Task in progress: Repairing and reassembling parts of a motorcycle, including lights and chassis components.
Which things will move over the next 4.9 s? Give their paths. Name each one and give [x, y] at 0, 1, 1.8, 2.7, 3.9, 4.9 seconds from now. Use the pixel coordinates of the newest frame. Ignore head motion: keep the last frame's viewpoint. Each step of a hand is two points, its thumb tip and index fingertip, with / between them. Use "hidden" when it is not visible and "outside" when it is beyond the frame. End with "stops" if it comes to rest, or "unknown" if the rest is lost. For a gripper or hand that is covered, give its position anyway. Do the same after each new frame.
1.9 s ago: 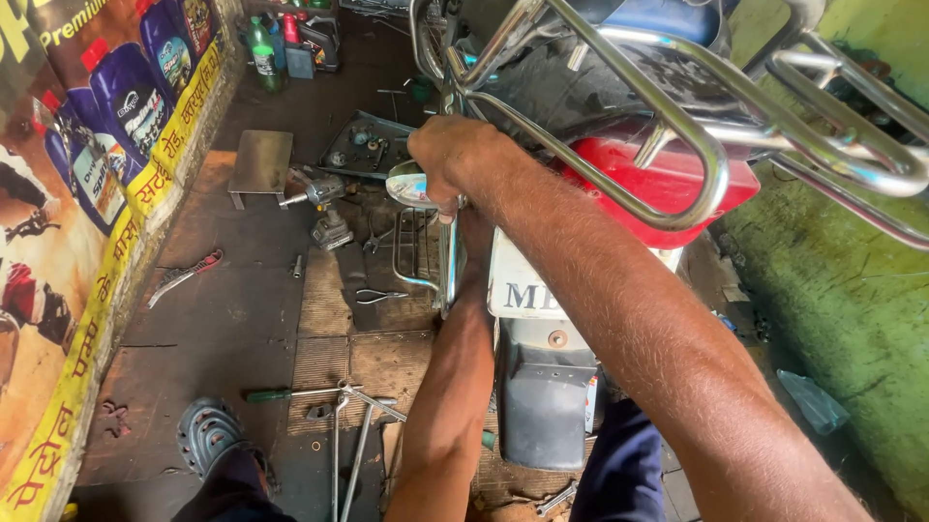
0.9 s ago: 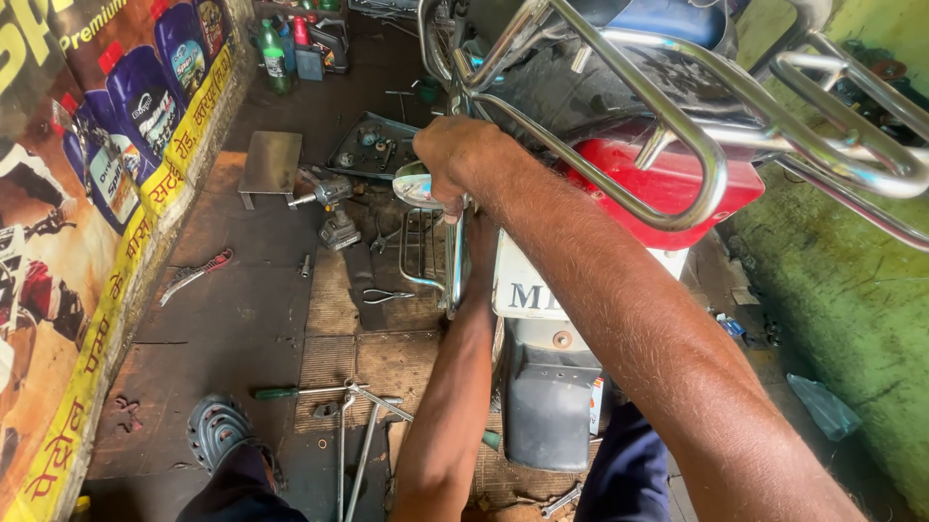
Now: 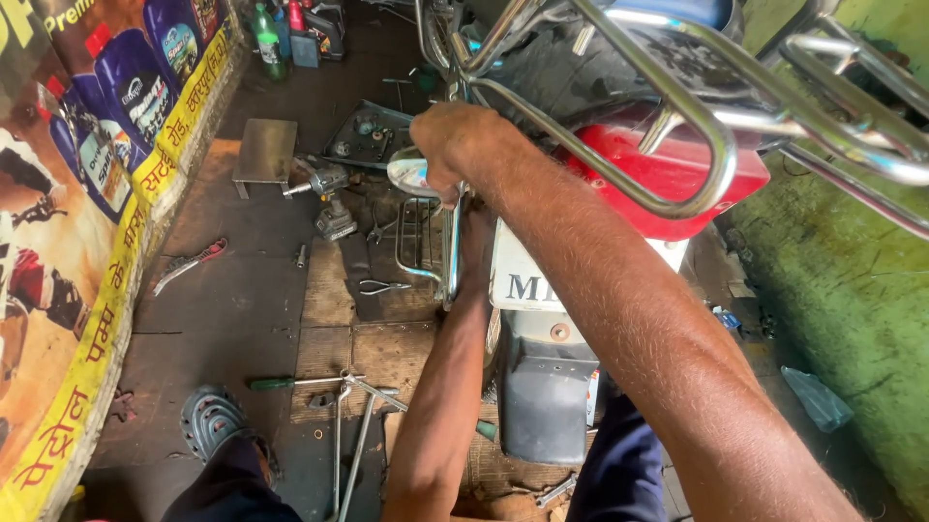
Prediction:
clear-lens turn signal lamp: [412, 174] [422, 173] [428, 181] [426, 179] stops
left hand: [496, 205]/[494, 197] [503, 205]/[501, 190] [490, 195]/[495, 175] [493, 198]/[506, 190] [523, 244]/[505, 209] [510, 218]/[518, 209]

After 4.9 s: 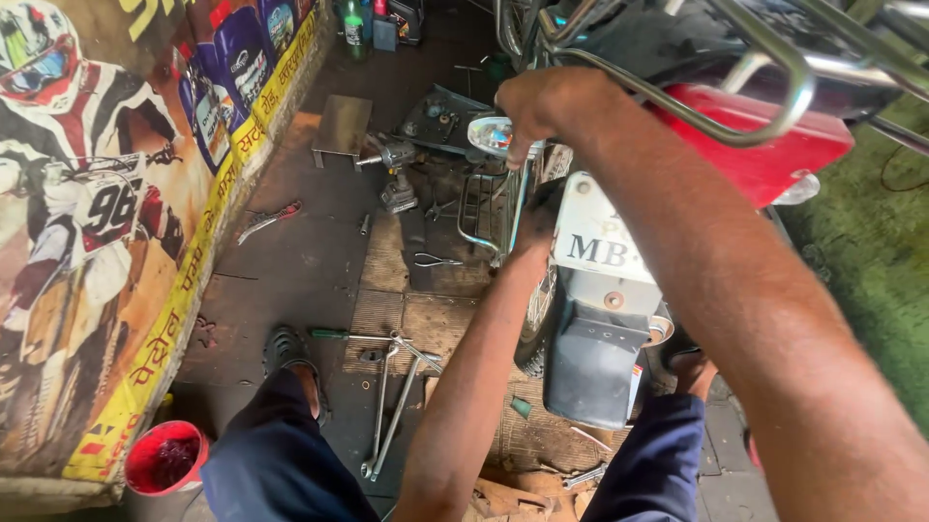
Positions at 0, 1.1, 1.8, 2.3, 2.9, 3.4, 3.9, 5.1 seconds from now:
clear-lens turn signal lamp: [493, 135] [497, 148] [490, 136] [489, 143] [479, 150] [469, 153] [462, 153] [462, 156]
left hand: [564, 188]/[572, 182] [584, 187]/[563, 158] [604, 179]/[581, 147] [582, 180]/[563, 165] [558, 180]/[549, 179] [555, 186]/[543, 181] [548, 189]/[536, 180] [544, 182]/[552, 170]
right hand: [515, 168]/[519, 129] [522, 184]/[524, 148] [511, 171]/[521, 135] [513, 179]/[522, 143] [506, 180]/[511, 143] [496, 184]/[503, 146] [490, 187]/[492, 142] [484, 186]/[493, 146]

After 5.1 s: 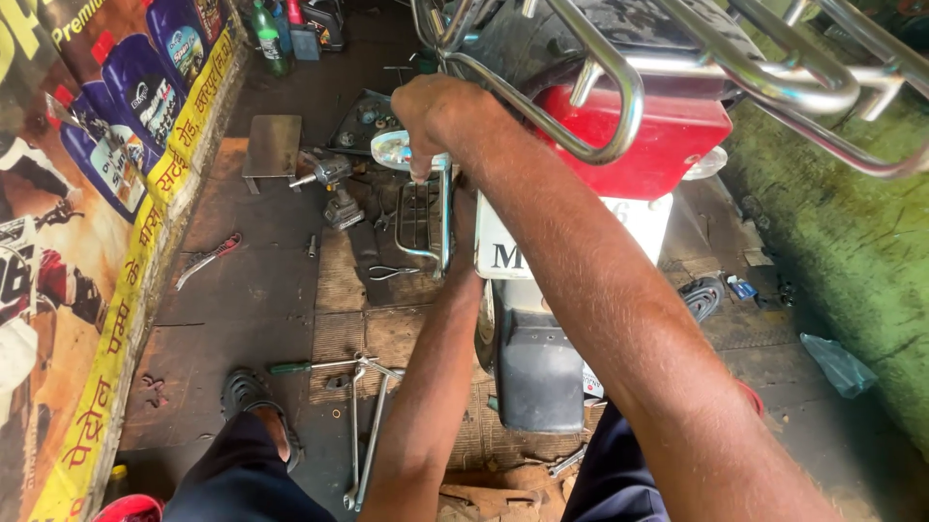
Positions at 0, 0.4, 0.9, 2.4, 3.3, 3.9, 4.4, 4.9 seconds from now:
clear-lens turn signal lamp: [396, 149] [412, 133] [419, 106] [432, 105] [431, 105] [435, 109] [441, 111] [443, 112]
left hand: [489, 172]/[497, 159] [482, 144]/[501, 126] [474, 140]/[494, 125] [487, 119]/[502, 113] [492, 129]/[505, 126] [486, 134]/[505, 134] [492, 143]/[503, 139] [503, 147]/[506, 144]
right hand: [422, 180]/[430, 137] [434, 164]/[440, 119] [444, 138]/[438, 80] [450, 135]/[455, 94] [449, 137]/[459, 96] [450, 139]/[460, 102] [452, 143]/[460, 106] [454, 144]/[466, 109]

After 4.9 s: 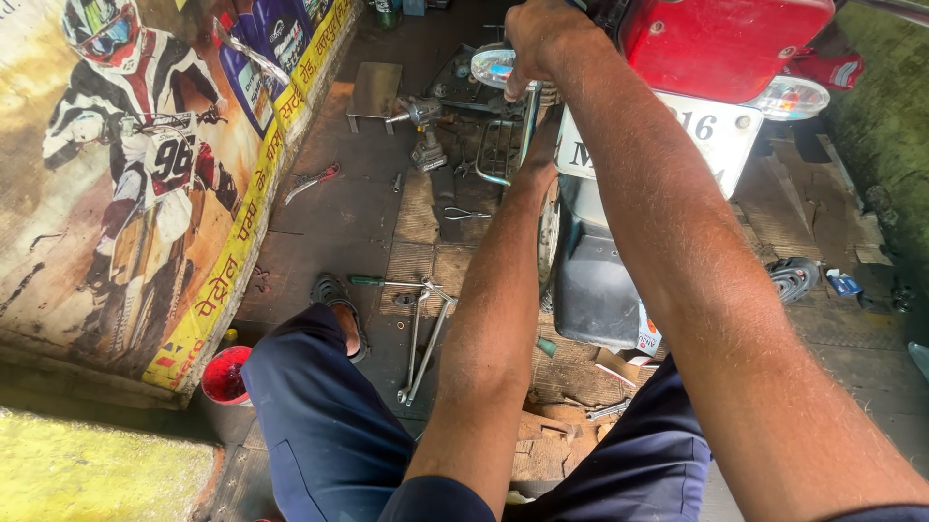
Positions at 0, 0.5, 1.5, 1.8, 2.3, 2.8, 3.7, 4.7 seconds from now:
clear-lens turn signal lamp: [498, 67] [500, 69] [497, 91] [494, 85] [458, 113] [458, 113] [460, 114] [489, 100]
left hand: [573, 100]/[577, 95] [566, 103]/[581, 102] [557, 137]/[574, 130] [571, 139]/[579, 127] [580, 152]/[586, 144] [519, 158]/[530, 147] [518, 90]/[495, 88] [533, 87]/[501, 67]
right hand: [514, 100]/[529, 59] [515, 99]/[527, 60] [514, 126]/[525, 85] [506, 119]/[521, 67] [485, 307]/[483, 271] [555, 349]/[548, 326] [598, 304]/[594, 280] [587, 316]/[580, 297]

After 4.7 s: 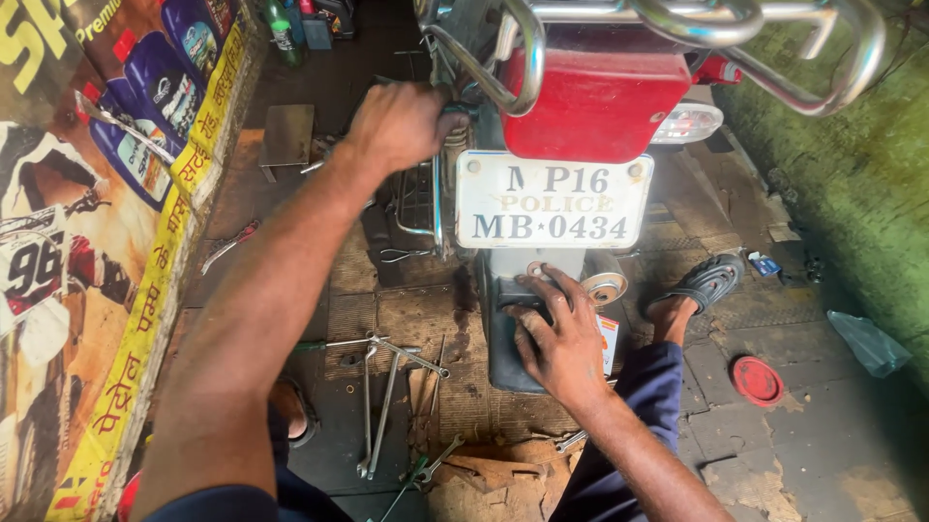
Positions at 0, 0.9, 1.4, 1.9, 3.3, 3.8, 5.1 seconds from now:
clear-lens turn signal lamp: [406, 128] [398, 121] [394, 119] [397, 134] [413, 148] [402, 145] hidden
left hand: [465, 121]/[436, 102] [387, 96]/[391, 94] [378, 104]/[379, 92] [457, 109]/[443, 103] [470, 125]/[450, 122] [383, 131]/[378, 119] [364, 282]/[372, 272]
right hand: [521, 330]/[513, 312] [525, 328]/[519, 314] [524, 327]/[518, 315] [517, 337]/[517, 326] [510, 345]/[513, 330] [514, 342]/[516, 328] [498, 305]/[567, 250]

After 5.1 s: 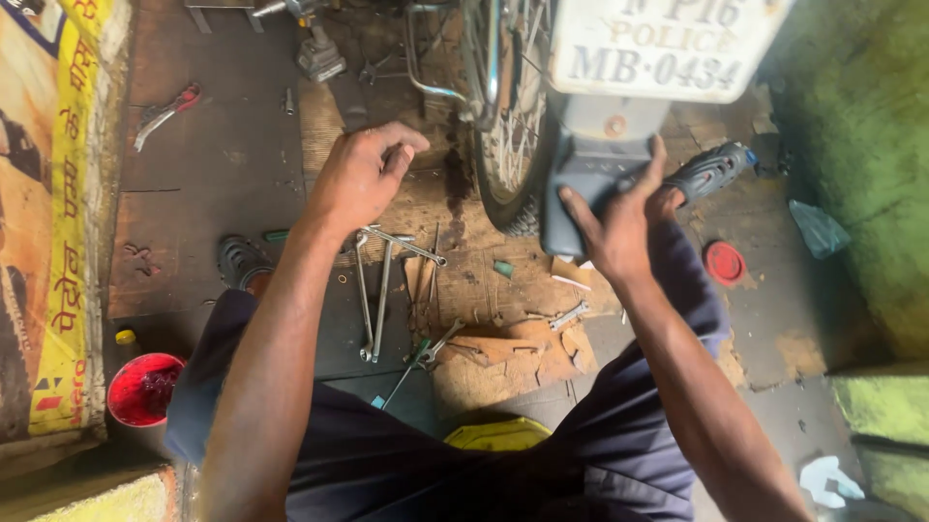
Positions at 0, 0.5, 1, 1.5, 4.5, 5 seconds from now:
left hand: [414, 149]/[423, 138] [520, 194]/[520, 200] [529, 223]/[519, 214] [471, 239]/[468, 232] [480, 400]/[507, 332] unknown
right hand: [562, 196]/[664, 141] [556, 202]/[643, 144] [568, 220]/[664, 156] [585, 229]/[672, 172] outside unknown

